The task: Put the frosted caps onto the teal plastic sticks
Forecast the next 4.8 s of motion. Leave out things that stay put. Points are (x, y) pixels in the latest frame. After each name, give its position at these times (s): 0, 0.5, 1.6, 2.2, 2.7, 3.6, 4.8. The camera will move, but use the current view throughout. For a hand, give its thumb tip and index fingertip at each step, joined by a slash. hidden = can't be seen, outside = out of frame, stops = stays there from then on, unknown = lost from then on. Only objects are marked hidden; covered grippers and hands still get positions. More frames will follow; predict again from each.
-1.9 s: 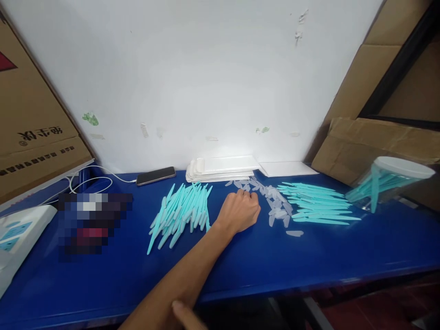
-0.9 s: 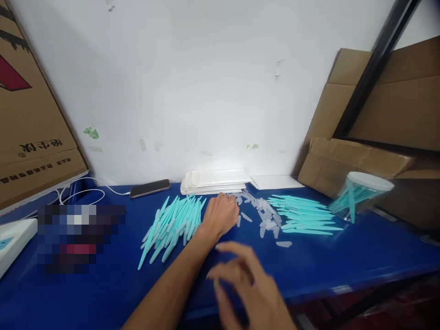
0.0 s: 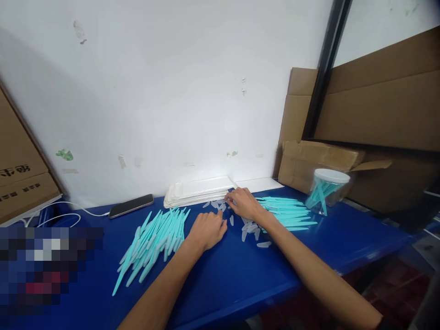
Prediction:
teal plastic stick: hidden hidden hidden hidden hidden (233, 205) (222, 211)
left hand: (226, 223)/(219, 219) (222, 219)/(219, 222) (205, 208)/(206, 210) (205, 208)/(206, 209) (205, 210)/(207, 210) (212, 201)/(209, 202) (220, 209)/(218, 213)
right hand: (229, 201)/(226, 201) (225, 194)/(222, 192) (229, 205)/(232, 201) (262, 202)/(260, 198) (275, 208)/(277, 204) (236, 204)/(231, 207) (225, 212)/(217, 203)

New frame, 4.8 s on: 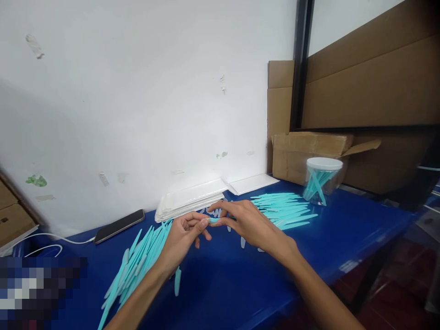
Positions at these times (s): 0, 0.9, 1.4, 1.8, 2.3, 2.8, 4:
teal plastic stick: (214, 220) (213, 226) (212, 224) (211, 227) (198, 229) hidden (201, 218)
teal plastic stick: hidden hidden hidden hidden (245, 217) (238, 224) (241, 220)
left hand: (211, 218)/(211, 222) (203, 232)/(202, 235) (200, 226)/(205, 226) (200, 232)/(205, 232) (199, 234)/(202, 239) (210, 235)/(213, 231) (216, 239)/(223, 237)
right hand: (217, 221)/(208, 212) (280, 203)/(274, 199) (281, 203)/(277, 203) (278, 193)/(275, 195) (254, 208)/(248, 209) (245, 220)/(240, 222) (251, 217)/(244, 220)

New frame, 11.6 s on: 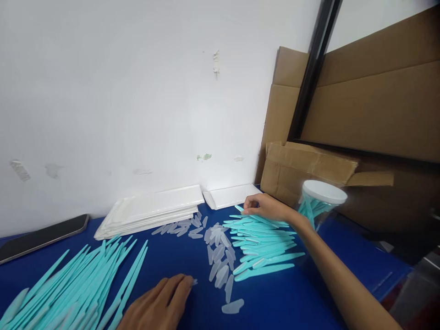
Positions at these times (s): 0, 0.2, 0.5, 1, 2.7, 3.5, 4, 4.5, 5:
teal plastic stick: (253, 215) (245, 205) (172, 238) (162, 269) (141, 284) (143, 264) stops
teal plastic stick: hidden hidden hidden hidden hidden (247, 216) (242, 202) (226, 209) (193, 240)
frosted plastic cap: hidden (167, 279) (135, 270) (143, 278) hidden hidden outside stops
frosted plastic cap: (232, 307) (232, 307) (232, 307) (232, 307) (232, 307) (232, 307) (221, 298) (211, 290) (165, 253)
right hand: (243, 213)/(247, 213) (233, 196)/(235, 198) (171, 237)/(171, 235) (165, 272)/(162, 266) (228, 219)/(233, 216) (231, 212)/(235, 214) (225, 197)/(223, 200) (209, 208)/(211, 206) (185, 246)/(193, 244)

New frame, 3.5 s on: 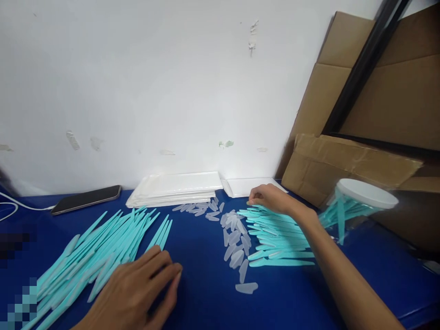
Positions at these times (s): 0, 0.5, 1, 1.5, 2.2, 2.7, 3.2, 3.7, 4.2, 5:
teal plastic stick: (265, 207) (261, 192) (245, 195) (210, 220) (191, 243) (188, 238) (185, 234) (172, 234) (166, 231) (166, 231)
teal plastic stick: hidden hidden hidden hidden hidden hidden hidden hidden (271, 208) (241, 186)
frosted plastic cap: (246, 288) (235, 277) (225, 266) (184, 226) (185, 245) hidden hidden hidden hidden hidden
right hand: (248, 201)/(251, 203) (244, 185)/(241, 187) (229, 192)/(229, 192) (203, 223)/(210, 223) (192, 244)/(176, 227) (201, 231)/(207, 227) (236, 196)/(238, 197) (269, 212)/(269, 206) (264, 209)/(269, 207) (234, 187)/(229, 182)

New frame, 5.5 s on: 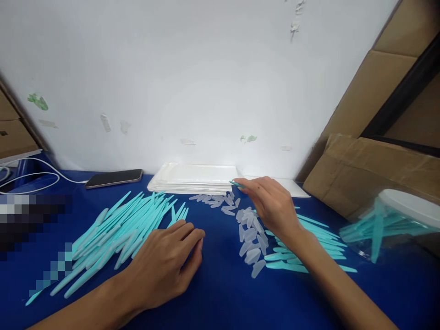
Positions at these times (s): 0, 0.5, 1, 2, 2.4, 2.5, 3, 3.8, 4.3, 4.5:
teal plastic stick: (251, 190) (243, 209) (231, 218) (224, 215) (218, 219) (216, 222) (214, 223) (206, 236) (201, 230) (199, 229)
frosted plastic cap: hidden hidden hidden (199, 218) (204, 221) (205, 223) (205, 225) (189, 247) hidden hidden
left hand: (199, 242)/(206, 241) (199, 244)/(202, 248) (196, 233)/(202, 228) (196, 224)/(204, 214) (196, 228)/(208, 216) (197, 229)/(209, 217) (200, 231)/(208, 222) (200, 244)/(211, 230) (194, 255)/(205, 257) (193, 255)/(202, 258)
right hand: (247, 190)/(234, 180) (229, 212)/(231, 205) (234, 215)/(223, 214) (215, 225)/(217, 216) (215, 223)/(216, 221) (214, 227)/(216, 224) (212, 229)/(214, 223) (212, 235)/(217, 230) (252, 195)/(249, 195) (267, 196)/(265, 199)

